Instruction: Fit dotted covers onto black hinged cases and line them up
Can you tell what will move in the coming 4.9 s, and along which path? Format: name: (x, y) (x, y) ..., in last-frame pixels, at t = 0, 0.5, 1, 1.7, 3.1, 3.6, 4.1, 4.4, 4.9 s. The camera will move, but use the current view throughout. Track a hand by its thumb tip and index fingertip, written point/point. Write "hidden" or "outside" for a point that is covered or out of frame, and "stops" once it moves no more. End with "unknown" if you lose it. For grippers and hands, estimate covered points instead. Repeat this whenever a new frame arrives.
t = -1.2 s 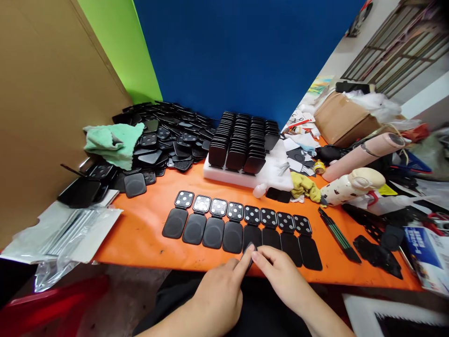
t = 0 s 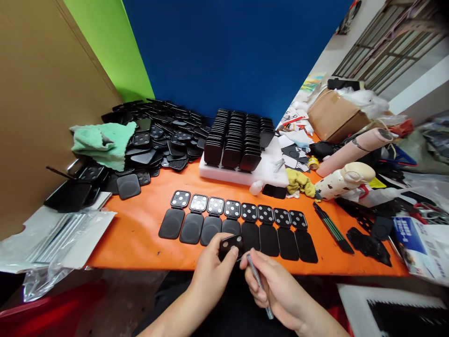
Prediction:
black hinged case with dotted cover: (232, 247) (250, 268) (261, 256) (255, 252) (266, 256) (269, 250) (333, 235) (338, 227) (338, 227)
thin silver metal rod: (259, 285) (278, 309) (291, 283) (307, 327) (300, 302) stops
left hand: (236, 251)/(239, 245) (250, 285)/(266, 278) (252, 259)/(254, 254) (250, 253)/(247, 249) (258, 250)/(252, 246) (261, 244)/(255, 239) (312, 274)/(319, 252) (323, 282)/(323, 253) (317, 278)/(324, 260)
right hand: (250, 250)/(242, 266) (257, 262)/(252, 275) (289, 249)/(279, 266) (289, 272)/(284, 278) unknown

